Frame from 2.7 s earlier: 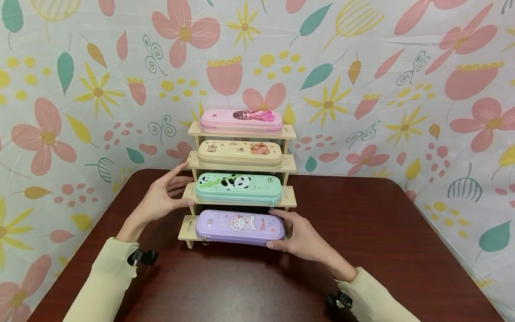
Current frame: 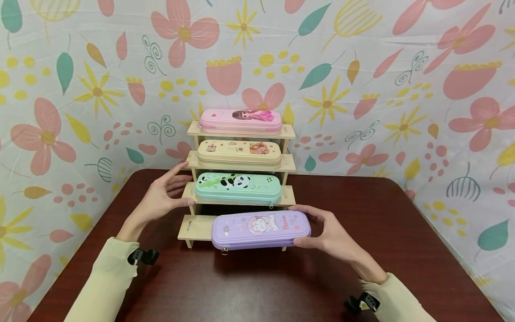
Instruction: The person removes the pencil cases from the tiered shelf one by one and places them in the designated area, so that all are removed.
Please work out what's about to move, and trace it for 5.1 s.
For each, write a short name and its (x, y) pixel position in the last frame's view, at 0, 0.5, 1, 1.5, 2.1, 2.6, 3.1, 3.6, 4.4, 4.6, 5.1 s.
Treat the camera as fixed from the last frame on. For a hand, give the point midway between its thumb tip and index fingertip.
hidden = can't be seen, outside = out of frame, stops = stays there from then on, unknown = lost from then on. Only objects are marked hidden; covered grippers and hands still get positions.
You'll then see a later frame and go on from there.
purple bunny pencil case: (261, 229) (284, 215) (315, 196) (335, 187) (351, 184) (354, 190) (351, 199) (348, 201) (346, 202) stops
right hand: (300, 224) (324, 213) (359, 198) (377, 190) (389, 188) (389, 193) (383, 199) (381, 200) (378, 203) (377, 202) (376, 198)

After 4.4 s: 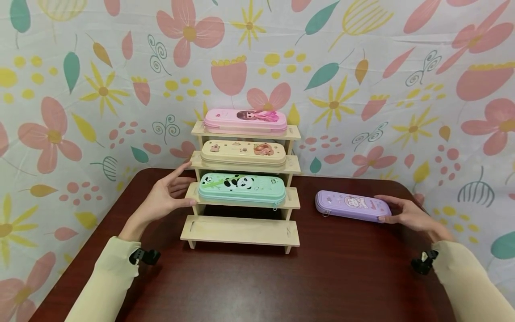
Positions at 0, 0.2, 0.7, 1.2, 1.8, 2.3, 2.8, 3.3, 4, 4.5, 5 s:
right hand: (385, 207) (385, 206) (384, 201) (383, 197) (382, 195) (383, 195) (387, 191) (383, 197) (349, 202) (323, 198) (295, 193)

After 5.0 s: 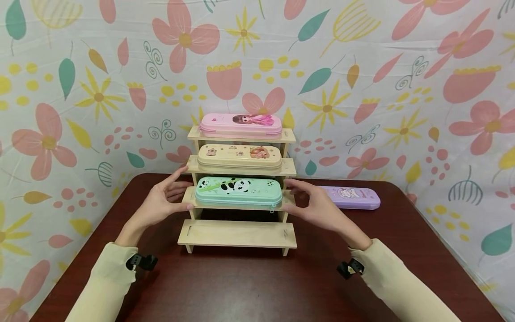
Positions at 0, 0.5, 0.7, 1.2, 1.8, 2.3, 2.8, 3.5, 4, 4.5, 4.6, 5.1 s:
mint green panda pencil case: (239, 191) (239, 191) (239, 192) (240, 192) (241, 193) (242, 194) (241, 194) (247, 197) (254, 200) (261, 201) (264, 201) (279, 200)
right hand: (291, 195) (280, 190) (278, 189) (278, 191) (275, 193) (276, 195) (276, 195) (282, 197) (289, 200) (297, 200) (300, 201) (316, 200)

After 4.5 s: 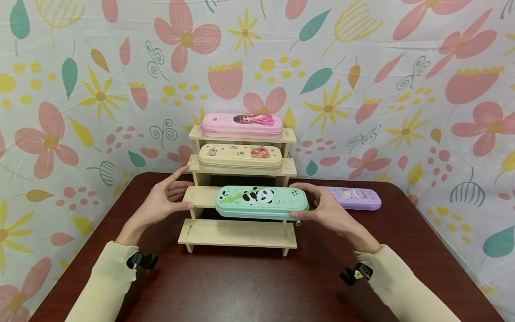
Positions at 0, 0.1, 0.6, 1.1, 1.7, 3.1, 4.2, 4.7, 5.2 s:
mint green panda pencil case: (262, 201) (264, 201) (279, 200) (300, 202) (333, 206) (360, 222) (358, 219) stops
right hand: (298, 201) (300, 201) (317, 200) (338, 203) (372, 206) (394, 220) (391, 218) stops

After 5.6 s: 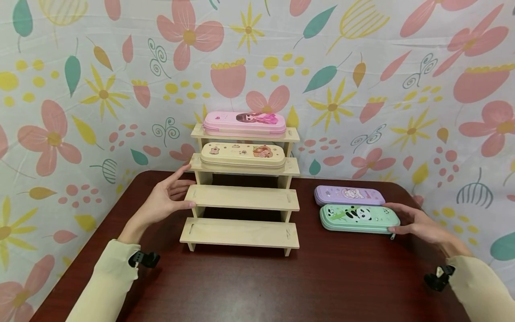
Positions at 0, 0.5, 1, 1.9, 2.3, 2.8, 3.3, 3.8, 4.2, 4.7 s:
right hand: (394, 216) (393, 215) (393, 213) (402, 212) (401, 209) (379, 201) (349, 197) (323, 179) (304, 163) (288, 158)

